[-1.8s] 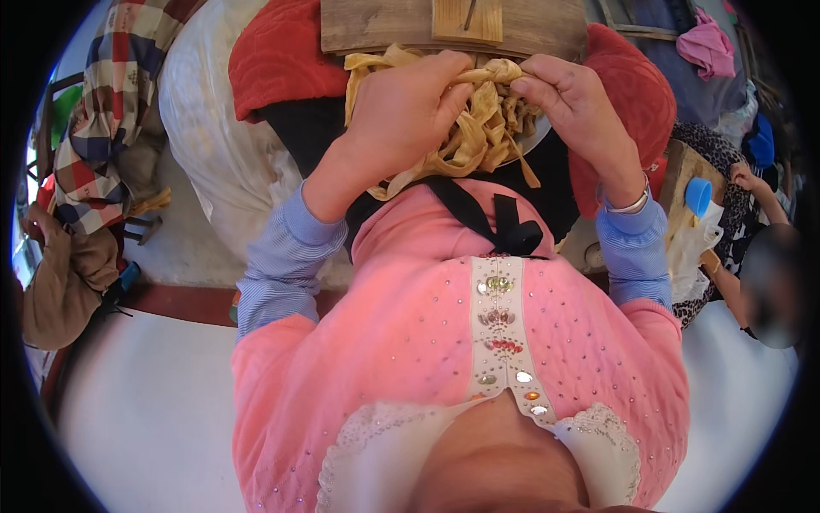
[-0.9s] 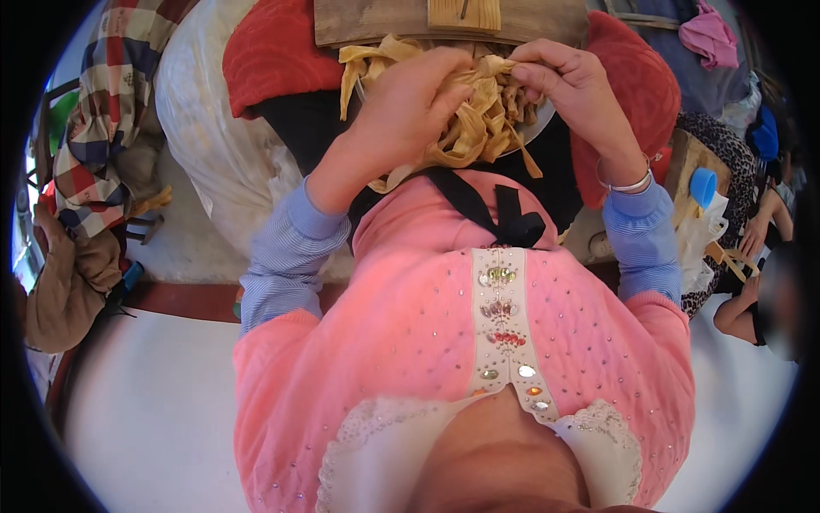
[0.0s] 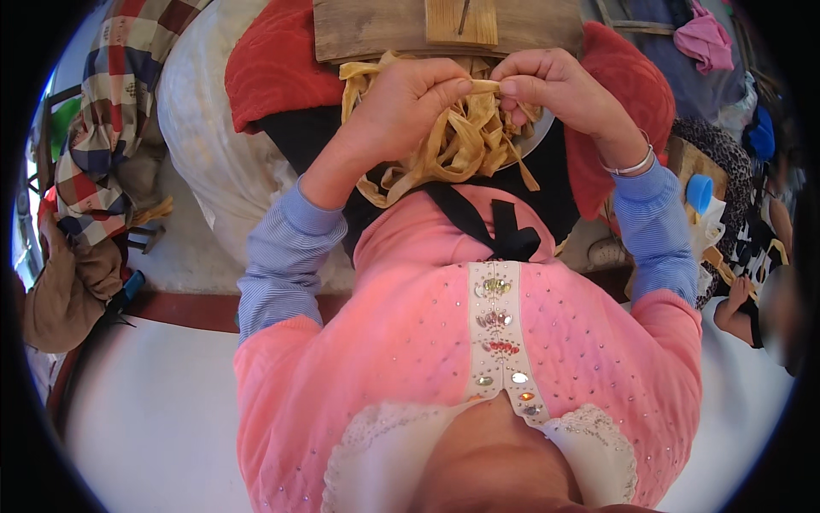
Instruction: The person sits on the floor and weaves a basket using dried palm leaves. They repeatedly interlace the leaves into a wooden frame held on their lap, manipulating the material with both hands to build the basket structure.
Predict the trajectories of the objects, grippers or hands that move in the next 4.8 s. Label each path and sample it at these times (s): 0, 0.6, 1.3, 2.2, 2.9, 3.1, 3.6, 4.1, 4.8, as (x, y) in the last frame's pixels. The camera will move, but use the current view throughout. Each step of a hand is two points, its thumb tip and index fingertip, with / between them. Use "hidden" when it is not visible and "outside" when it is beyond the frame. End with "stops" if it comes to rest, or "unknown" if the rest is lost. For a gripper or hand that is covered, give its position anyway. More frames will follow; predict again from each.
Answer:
knotted pale yellow strip: (483, 87) (469, 9) (488, 76) (490, 48) (488, 50) (488, 76) (496, 93) (491, 68) (488, 91)
left hand: (470, 92)/(467, 93) (444, 3)/(445, 8) (463, 80)/(476, 101) (492, 69)/(501, 71) (490, 76)/(492, 66) (465, 87)/(471, 70) (485, 107)/(490, 74) (478, 71)/(487, 83) (462, 105)/(456, 96)
right hand: (503, 83)/(495, 94) (497, 7)/(492, 14) (488, 25)/(513, 41) (495, 40)/(486, 25) (488, 45)/(482, 33) (482, 71)/(474, 77) (500, 87)/(480, 86) (496, 76)/(496, 68) (503, 101)/(521, 97)

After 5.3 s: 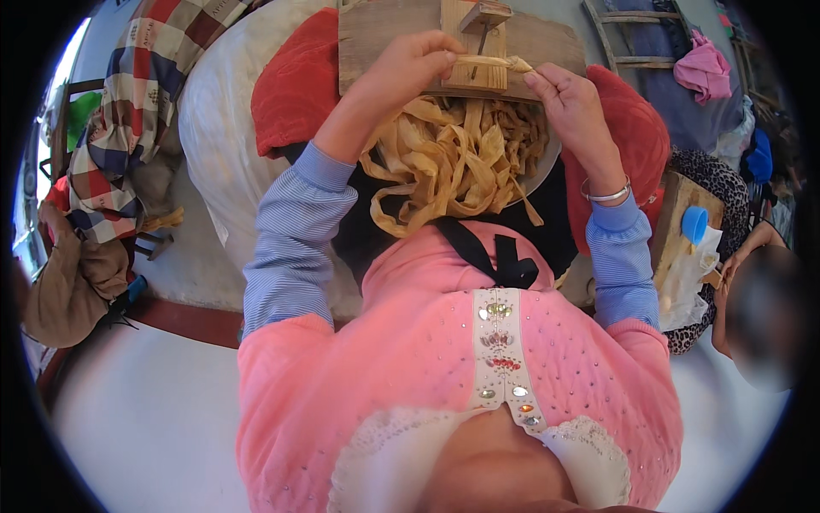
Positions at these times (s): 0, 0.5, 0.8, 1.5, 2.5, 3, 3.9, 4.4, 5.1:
knotted pale yellow strip: (487, 62) (441, 46) (486, 115) (577, 155) (497, 139) (514, 107) (498, 116) (481, 53) (479, 96)
left hand: (454, 55)/(463, 56) (436, 40)/(432, 41) (492, 94)/(492, 101) (521, 167)/(540, 107) (485, 150)/(492, 122) (508, 104)/(504, 113) (485, 114)/(483, 125) (462, 43)/(463, 44) (464, 77)/(446, 90)
right hand: (528, 75)/(543, 88) (520, 87)/(528, 86) (497, 109)/(514, 79) (545, 180)/(513, 180) (501, 129)/(478, 132) (522, 113)/(521, 107) (515, 107)/(505, 103) (505, 55)/(506, 54) (490, 75)/(502, 80)

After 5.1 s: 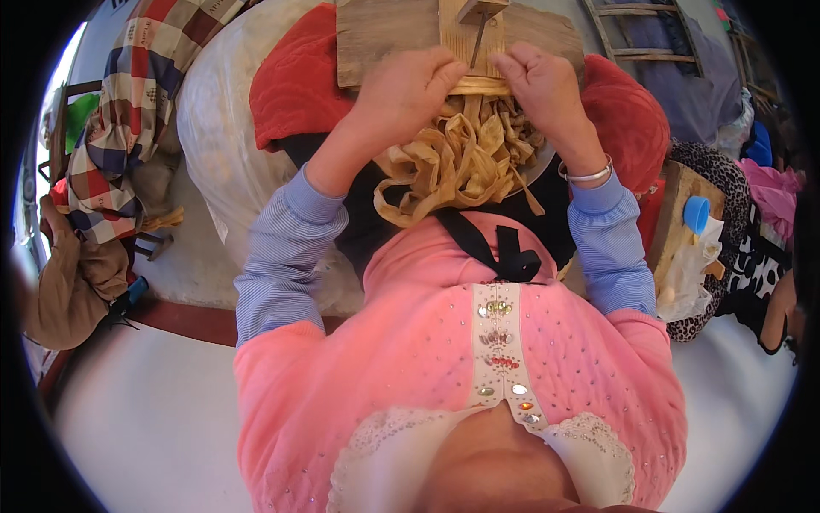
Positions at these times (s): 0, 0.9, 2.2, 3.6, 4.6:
knotted pale yellow strip: (479, 86) (497, 109) (479, 103) (472, 72) (483, 86)
left hand: (464, 66)/(446, 80) (467, 119)/(473, 110) (453, 124)/(451, 122) (460, 57)/(456, 65) (487, 114)/(492, 108)
right hand: (489, 65)/(501, 69) (487, 104)/(479, 116) (513, 90)/(515, 95) (495, 56)/(499, 46) (483, 81)/(482, 68)

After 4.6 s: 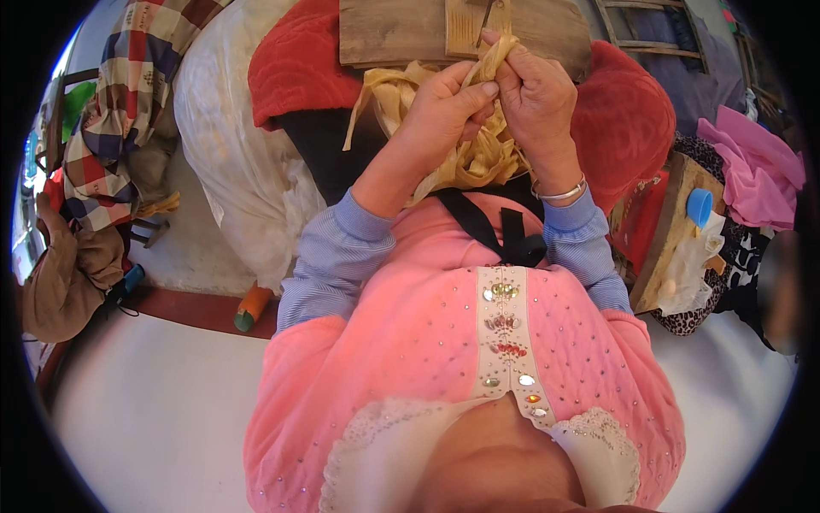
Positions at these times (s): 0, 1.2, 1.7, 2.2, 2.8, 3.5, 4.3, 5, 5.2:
knotted pale yellow strip: (491, 62) (510, 89) (486, 106) (411, 96) (416, 81) (418, 87) (465, 75) (451, 75) (446, 86)
left hand: (494, 90)/(499, 85) (487, 109)/(490, 131) (467, 119)/(459, 114) (406, 102)/(429, 114) (400, 77)/(422, 75) (408, 76)/(431, 71) (458, 95)/(454, 99) (446, 101)/(443, 90) (442, 104)/(444, 90)
right hand: (491, 57)/(490, 44) (521, 77)/(515, 70) (500, 124)/(517, 120) (492, 94)/(491, 69) (440, 87)/(430, 73) (440, 106)/(429, 91) (470, 72)/(468, 69) (460, 79)/(451, 71) (459, 81)/(446, 79)

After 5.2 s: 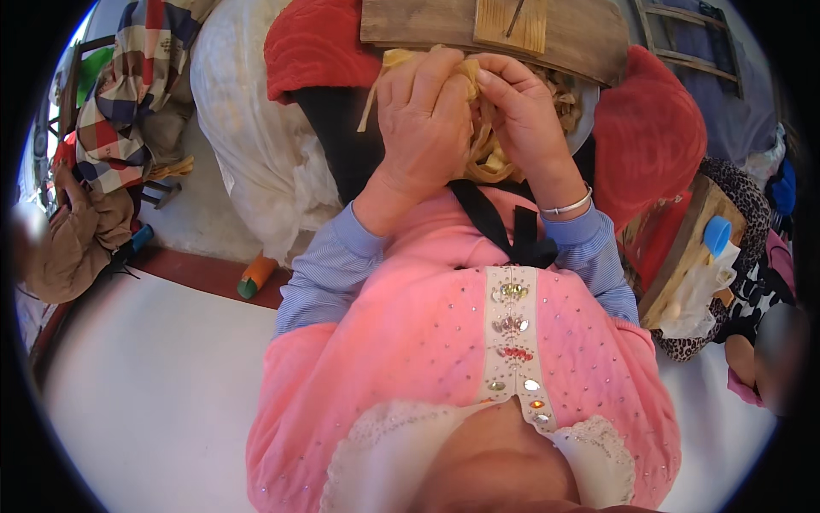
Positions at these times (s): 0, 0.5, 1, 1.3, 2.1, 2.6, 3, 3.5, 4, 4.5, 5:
knotted pale yellow strip: (469, 74) (480, 86) (481, 99) (479, 96) (465, 80) (472, 92) (507, 62) (521, 13) outside hidden hidden
left hand: (463, 93)/(466, 79) (468, 99)/(477, 85) (465, 108)/(468, 93) (461, 97)/(465, 83) (455, 88)/(465, 64) (444, 88)/(454, 76) (474, 52)/(481, 42) (489, 4)/(488, 6) outside outside (384, 100)/(375, 89)
right hand: (483, 71)/(470, 67) (485, 80)/(476, 81) (481, 108)/(482, 91) (479, 106)/(482, 90) (479, 86)/(471, 80) (482, 106)/(477, 82) (531, 73)/(529, 55) (550, 26)/(546, 24) (570, 43)/(555, 40) (556, 83)/(557, 72) (546, 179)/(544, 145)

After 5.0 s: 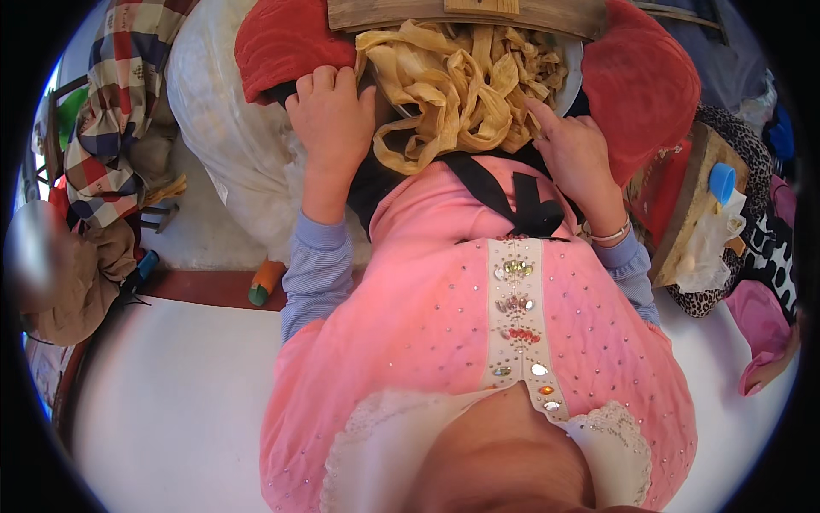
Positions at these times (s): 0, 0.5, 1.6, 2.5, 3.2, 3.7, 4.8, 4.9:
long pale yellow strip: (361, 64) (336, 92) (449, 99) (425, 72) (516, 111) (566, 97) (532, 28) (529, 41)
left hand: (365, 85)/(354, 76) (239, 151)/(278, 189) (757, 145)/(768, 120) (425, 112)/(421, 101) (500, 85)/(498, 72) (554, 97)/(560, 72) (513, 49)/(513, 41) (505, 50)/(508, 33)
right hand: (542, 143)/(535, 109) (528, 135)/(528, 110) (542, 138)/(545, 126) (519, 119)/(526, 119) (516, 134)/(533, 142) (566, 116)/(570, 118) (526, 31)/(527, 34) (516, 36)/(507, 45)

